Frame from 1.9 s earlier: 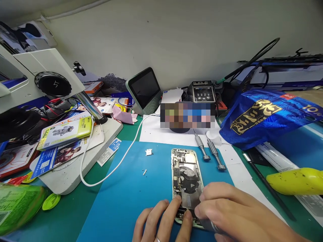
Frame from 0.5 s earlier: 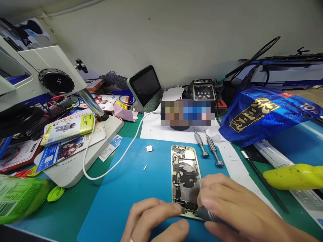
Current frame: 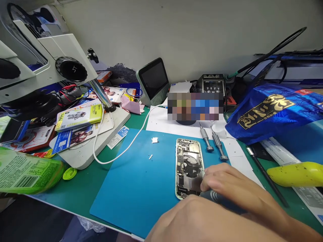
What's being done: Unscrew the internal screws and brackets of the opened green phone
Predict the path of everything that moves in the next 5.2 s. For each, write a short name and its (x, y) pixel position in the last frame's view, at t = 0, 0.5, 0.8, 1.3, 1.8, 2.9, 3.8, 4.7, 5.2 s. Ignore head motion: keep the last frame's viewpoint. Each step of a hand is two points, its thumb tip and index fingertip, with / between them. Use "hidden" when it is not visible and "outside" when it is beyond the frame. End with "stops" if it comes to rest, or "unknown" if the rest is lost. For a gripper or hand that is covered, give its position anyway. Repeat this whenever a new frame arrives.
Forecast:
gray precision screwdriver: (218, 198) (216, 198) (218, 197) (218, 195) (218, 195) (215, 201) (215, 202) (215, 204) (216, 205)
right hand: (217, 202)/(206, 184) (214, 217)/(203, 187) (218, 197)/(208, 185) (218, 197)/(209, 183) (216, 197)/(207, 182) (224, 206)/(207, 188) (224, 205)/(209, 195) (223, 203)/(209, 194) (219, 208)/(208, 195)

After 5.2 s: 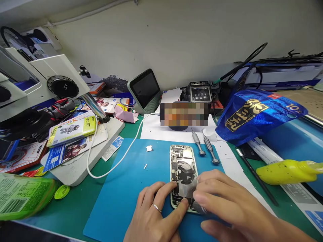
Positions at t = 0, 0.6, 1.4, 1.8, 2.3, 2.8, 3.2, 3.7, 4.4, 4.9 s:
right hand: (208, 213)/(195, 201) (209, 212)/(196, 203) (211, 209)/(197, 201) (211, 212)/(197, 204) (211, 210)/(197, 202) (212, 209)/(195, 202) (214, 208)/(197, 198) (211, 205)/(196, 197) (213, 206)/(197, 198) (214, 208)/(198, 199)

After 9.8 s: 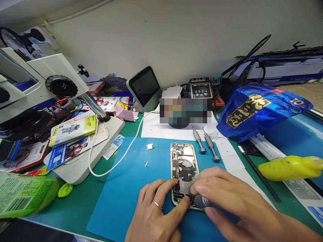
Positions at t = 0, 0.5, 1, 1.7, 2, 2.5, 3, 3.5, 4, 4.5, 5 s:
gray precision screwdriver: (206, 202) (206, 201) (206, 202) (206, 201) (206, 201) (206, 201) (204, 204) (201, 207) (206, 203) (201, 207) (200, 200)
right hand: (214, 202)/(198, 194) (214, 203)/(197, 193) (215, 201)/(199, 192) (212, 199)/(197, 192) (213, 200)/(197, 191) (214, 202)/(197, 192) (212, 203)/(194, 195) (216, 210)/(196, 203) (214, 204)/(193, 195) (205, 205)/(186, 195) (200, 203)/(187, 186)

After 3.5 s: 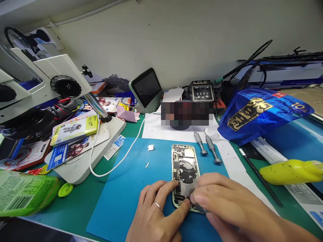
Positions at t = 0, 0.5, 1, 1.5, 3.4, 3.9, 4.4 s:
gray precision screwdriver: (203, 210) (207, 205) (202, 209) (202, 202) hidden (202, 195) (207, 189)
left hand: (163, 214)/(187, 202) (170, 219)/(188, 200) (170, 219)/(186, 202) (171, 218)/(185, 202) (172, 220)/(185, 203) (173, 218)/(184, 199) (177, 218)/(186, 197)
right hand: (217, 213)/(198, 206) (215, 207)/(195, 197) (206, 208)/(188, 197) (201, 205)/(189, 188) unknown

